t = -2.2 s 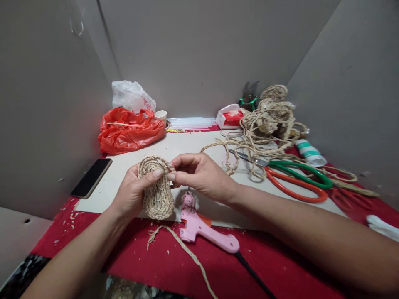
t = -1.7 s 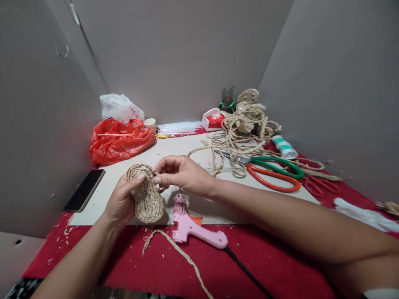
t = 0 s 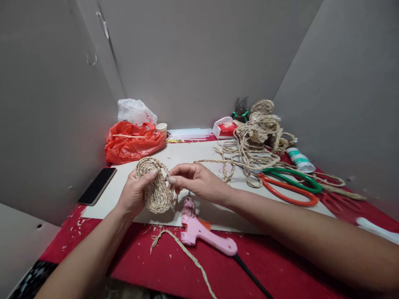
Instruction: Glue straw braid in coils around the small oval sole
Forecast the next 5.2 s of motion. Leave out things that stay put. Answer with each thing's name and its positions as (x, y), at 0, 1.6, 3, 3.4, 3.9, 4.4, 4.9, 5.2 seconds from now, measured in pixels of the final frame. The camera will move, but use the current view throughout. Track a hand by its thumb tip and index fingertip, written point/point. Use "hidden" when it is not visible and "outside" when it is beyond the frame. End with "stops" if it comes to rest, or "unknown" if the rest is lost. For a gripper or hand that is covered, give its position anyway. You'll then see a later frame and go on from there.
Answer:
oval woven straw sole: (156, 186) (161, 195) stops
pink hot glue gun: (198, 230) (227, 183) (216, 184) (216, 187) (217, 188) (217, 189) stops
left hand: (159, 172)/(159, 170) (161, 171)/(165, 178) (163, 172)/(167, 180) (163, 171)/(166, 180) stops
right hand: (167, 183)/(169, 184) (210, 194)/(203, 197) (202, 195)/(220, 212) (202, 197)/(214, 210) (200, 200)/(211, 216) (201, 203)/(215, 219) (200, 204)/(203, 216) (201, 206)/(220, 220)

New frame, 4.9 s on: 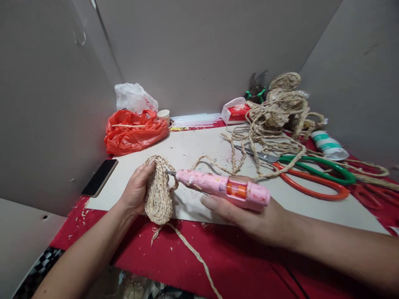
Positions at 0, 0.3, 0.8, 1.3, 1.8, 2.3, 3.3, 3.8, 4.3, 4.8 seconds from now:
oval woven straw sole: (158, 191) (159, 190) (158, 191) (157, 190) (156, 190) (156, 191) (149, 180) (138, 179) (142, 187) (146, 183)
pink hot glue gun: (219, 185) (220, 187) (221, 190) (221, 193) (220, 200) (223, 199) (208, 229) (212, 233) stops
long straw braid strand: (203, 157) (203, 157) (203, 157) (203, 157) (203, 157) (203, 157) (203, 157) (203, 157) (181, 188) (161, 160)
left hand: (157, 160)/(163, 169) (158, 161)/(163, 168) (156, 162)/(162, 168) (155, 161)/(160, 166) (152, 159)/(158, 165) (153, 159)/(158, 164) (142, 150)/(147, 157) (127, 155)/(134, 158) (135, 162)/(141, 164) (141, 161)/(144, 161)
right hand: (199, 201)/(203, 213) (200, 203)/(223, 218) (201, 207)/(231, 220) (200, 207)/(212, 225) (200, 214)/(222, 230) (200, 214)/(215, 229) (204, 243)/(222, 244) (213, 218)/(216, 211) (165, 181)/(163, 171) (177, 174)/(161, 166)

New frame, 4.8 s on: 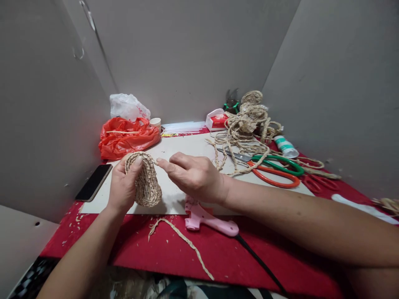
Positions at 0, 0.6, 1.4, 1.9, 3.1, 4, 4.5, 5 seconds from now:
oval woven straw sole: (145, 179) (147, 179) (148, 177) (146, 175) (149, 166) (149, 166) (151, 167) (146, 167)
long straw braid strand: (156, 162) (192, 156) (193, 156) (193, 156) (193, 157) (177, 179) (174, 184) (189, 156)
left hand: (141, 160)/(143, 161) (141, 158)/(143, 160) (139, 156)/(140, 158) (138, 155)/(139, 158) (160, 164)/(157, 160) (157, 165)/(155, 163) (159, 165)/(160, 163) (152, 164)/(149, 162)
right hand: (172, 170)/(158, 163) (166, 174)/(157, 166) (165, 178)/(161, 176) (165, 182)/(157, 176) (165, 171)/(158, 170) (163, 163)/(158, 166) (162, 166)/(161, 169) (196, 133)/(194, 139)

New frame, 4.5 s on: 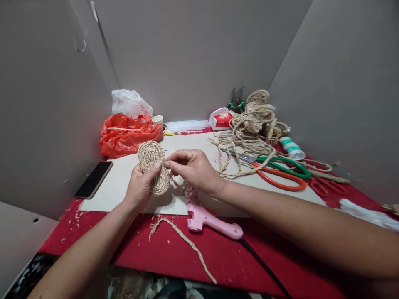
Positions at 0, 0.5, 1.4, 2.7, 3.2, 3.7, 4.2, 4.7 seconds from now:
pink hot glue gun: (204, 218) (204, 218) (204, 218) (206, 222) (205, 208) (207, 170) stops
long translucent glue stick: hidden hidden hidden (116, 152) (92, 212) (192, 294) (210, 270) (211, 278)
left hand: (163, 164)/(163, 162) (155, 163)/(151, 162) (151, 157)/(152, 173) (142, 160)/(147, 161) (147, 206)/(152, 195) (197, 268)/(211, 268) (215, 262)/(217, 262) (212, 249)/(222, 249)
right hand: (165, 165)/(165, 169) (200, 133)/(198, 138) (189, 136)/(191, 131) (202, 229)/(200, 206) (211, 219)/(210, 200) (200, 191)/(206, 191) (204, 190)/(208, 187) (204, 190)/(206, 187)

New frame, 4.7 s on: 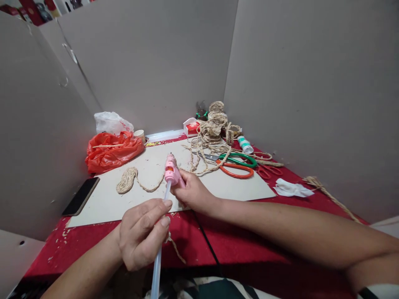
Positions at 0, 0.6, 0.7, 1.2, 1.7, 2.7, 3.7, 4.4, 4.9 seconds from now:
oval woven straw sole: (127, 180) (127, 180) (127, 180) (127, 180) (127, 180) (127, 180) (127, 180) (129, 172) (136, 176)
pink hot glue gun: (172, 171) (173, 171) (173, 174) (175, 168) (176, 173) (175, 177) (202, 141) (192, 165) (181, 185)
long translucent glue stick: (160, 244) (158, 240) (154, 240) (157, 222) (156, 227) (158, 228) (259, 185) (257, 192) (237, 199)
left hand: (164, 227)/(167, 223) (163, 214)/(171, 210) (161, 216)/(170, 211) (158, 212)/(162, 198) (166, 205)/(164, 216) (166, 190)/(168, 202) (120, 167)/(114, 175) (136, 172)/(131, 168) (141, 171)/(141, 170)
right hand: (168, 187)/(171, 185) (168, 188)/(176, 184) (167, 190)/(177, 186) (170, 181)/(181, 178) (177, 184)/(183, 181) (175, 187)/(178, 184) (187, 157)/(180, 153) (176, 175)/(179, 184) (167, 195)/(153, 181)

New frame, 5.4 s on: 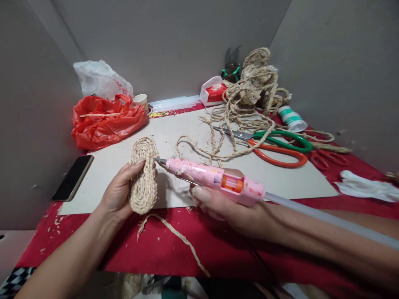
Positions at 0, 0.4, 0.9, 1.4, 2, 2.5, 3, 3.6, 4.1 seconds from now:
oval woven straw sole: (144, 175) (145, 175) (146, 175) (145, 174) (143, 173) (142, 173) (141, 172) (140, 172) (114, 166)
pink hot glue gun: (211, 177) (211, 175) (212, 171) (210, 177) (208, 183) (208, 186) (207, 191) (208, 195) (181, 208)
long translucent glue stick: hidden hidden hidden hidden (319, 221) (322, 226) (324, 235) (331, 242) (250, 280)
left hand: (145, 163)/(149, 162) (146, 163)/(150, 162) (148, 163)/(150, 161) (146, 162)/(148, 162) (144, 162)/(145, 160) (142, 161)/(145, 159) (140, 160)/(143, 160) (140, 159)/(142, 160) (119, 154)/(121, 153)
right hand: (190, 190)/(168, 166) (189, 184)/(168, 167) (191, 183)/(171, 164) (188, 187)/(167, 165) (187, 195)/(179, 198) (186, 199)/(208, 213) (185, 203)/(168, 193) (185, 210)/(182, 217) (186, 213)/(190, 204)

